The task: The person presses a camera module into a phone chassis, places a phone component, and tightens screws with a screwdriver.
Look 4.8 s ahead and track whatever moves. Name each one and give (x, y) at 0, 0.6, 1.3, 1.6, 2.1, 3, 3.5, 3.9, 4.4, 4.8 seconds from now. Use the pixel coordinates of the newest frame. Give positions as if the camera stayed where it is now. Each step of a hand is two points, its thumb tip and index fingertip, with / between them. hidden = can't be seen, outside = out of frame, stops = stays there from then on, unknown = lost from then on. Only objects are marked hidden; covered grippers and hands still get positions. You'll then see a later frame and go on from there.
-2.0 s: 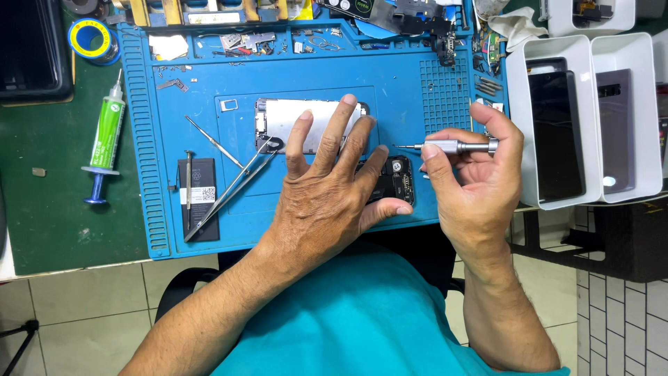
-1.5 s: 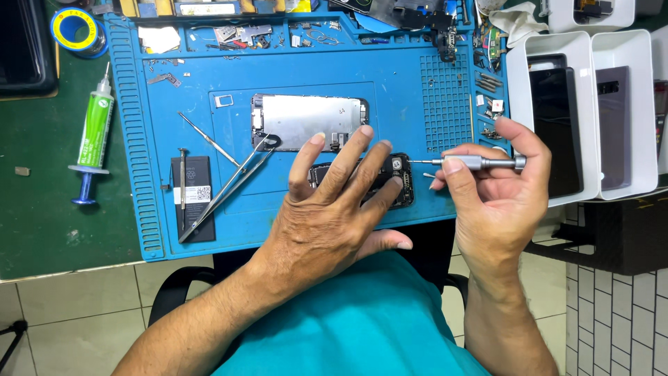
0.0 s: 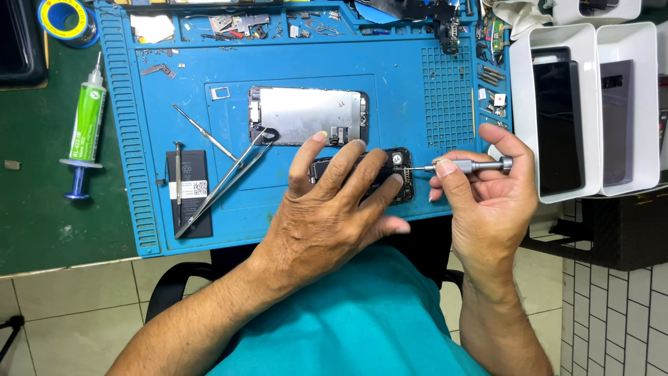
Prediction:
silver precision screwdriver: (462, 166) (454, 168) (470, 185) (464, 186) (460, 193) (467, 177) (459, 175) stops
left hand: (415, 225)/(395, 176) (401, 183)/(403, 180) (384, 183)/(390, 182) (381, 185)/(384, 186) (375, 189)/(380, 190) (401, 210)/(409, 174) stops
right hand: (441, 162)/(483, 131) (452, 164)/(460, 129) (448, 186)/(501, 141) (441, 186)/(496, 141) (427, 202)/(497, 144) (444, 177)/(502, 139) (436, 176)/(493, 138) stops

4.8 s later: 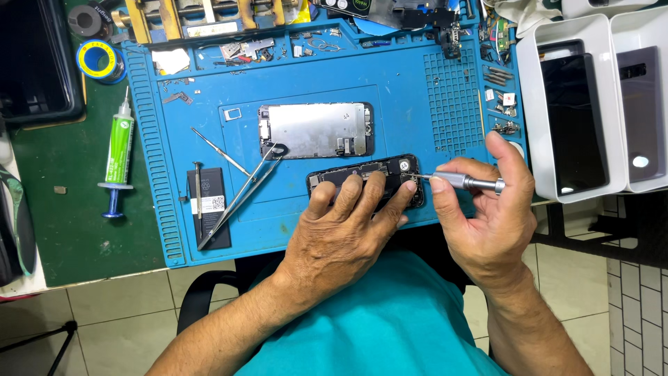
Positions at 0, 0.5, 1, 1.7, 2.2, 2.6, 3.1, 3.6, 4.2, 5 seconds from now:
silver precision screwdriver: (458, 181) (450, 182) (424, 173) (422, 175) (420, 177) (418, 178) (416, 179) (420, 176) (462, 166) (525, 151)
right hand: (437, 179)/(493, 140) (427, 182)/(479, 143) (406, 176)/(414, 132) (407, 175)/(416, 162) (414, 195)/(400, 129) (411, 177)/(421, 160) (425, 188)/(390, 140) (427, 186)/(398, 138) (411, 185)/(398, 142) (500, 152)/(522, 129)

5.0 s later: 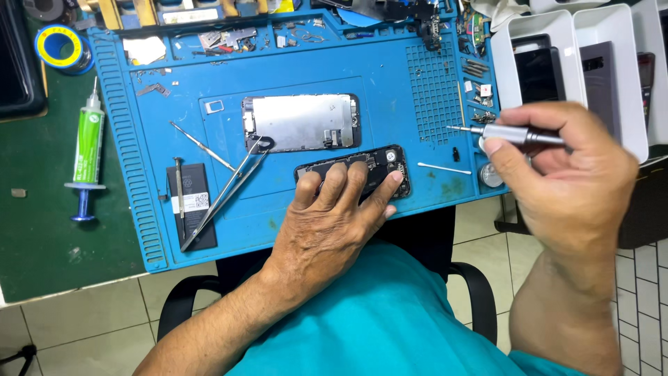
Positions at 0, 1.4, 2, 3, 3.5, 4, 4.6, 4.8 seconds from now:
silver precision screwdriver: (509, 135) (459, 191) (445, 205) (443, 203) (445, 201) stops
left hand: (390, 209)/(395, 171) (400, 215)/(397, 169) (406, 229)/(396, 168) (396, 188)/(399, 167) (404, 182)/(402, 169) stops
right hand: (486, 137)/(507, 113) (448, 198)/(465, 193) (435, 207)/(449, 202) (432, 204)/(445, 197) (431, 205)/(445, 196) (434, 204)/(450, 197) stops

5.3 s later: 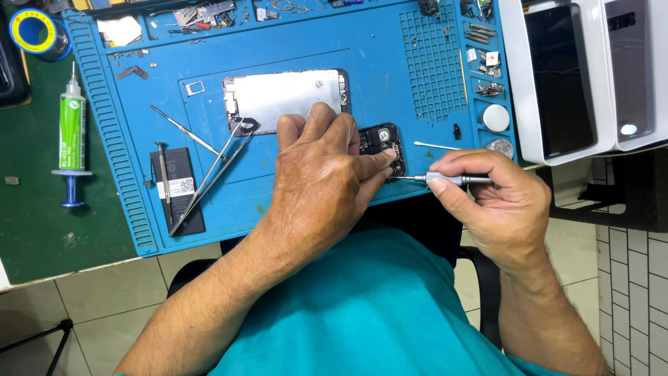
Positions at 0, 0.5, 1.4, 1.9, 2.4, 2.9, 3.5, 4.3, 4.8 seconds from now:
silver precision screwdriver: (443, 179) (442, 179) (434, 182) (413, 174) (413, 175) (406, 180) (439, 163) (479, 143) (467, 136)
left hand: (396, 166)/(393, 155) (392, 166)/(391, 156) (392, 167)/(390, 155) (390, 165)/(389, 153) (390, 163)/(385, 155) (389, 164)/(385, 158) (387, 166)/(375, 163) (392, 161)/(389, 159) (390, 164)/(393, 156)
right hand: (432, 183)/(443, 170) (431, 182)/(441, 172) (421, 173)/(429, 175) (396, 189)/(388, 131) (405, 194)/(391, 120) (401, 201)/(383, 132) (408, 194)/(384, 151) (463, 135)/(481, 126) (453, 129)/(468, 119)

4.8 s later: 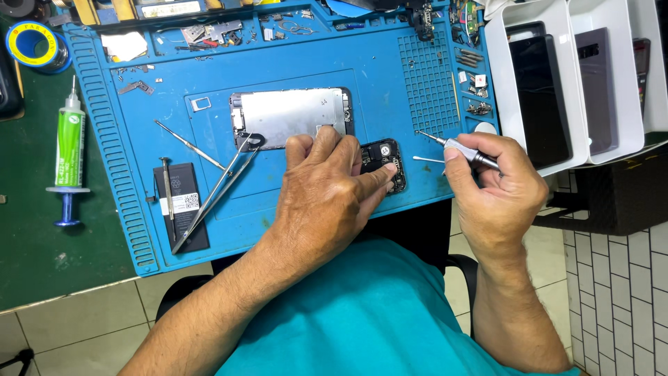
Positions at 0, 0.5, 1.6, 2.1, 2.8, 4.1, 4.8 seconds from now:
silver precision screwdriver: (462, 151) (455, 186) (439, 196) (439, 197) (435, 198) hidden hidden
left hand: (393, 178)/(395, 170) (394, 176)/(391, 169) (393, 183)/(392, 166) (393, 181)/(378, 177) (393, 180)/(389, 169) (392, 182)/(384, 174) (387, 182)/(381, 180)
right hand: (450, 145)/(463, 136) (443, 182)/(454, 173) (425, 195)/(435, 185) (428, 197)/(438, 187) (423, 198)/(433, 189) (401, 212)/(391, 153) (400, 214)/(391, 162)

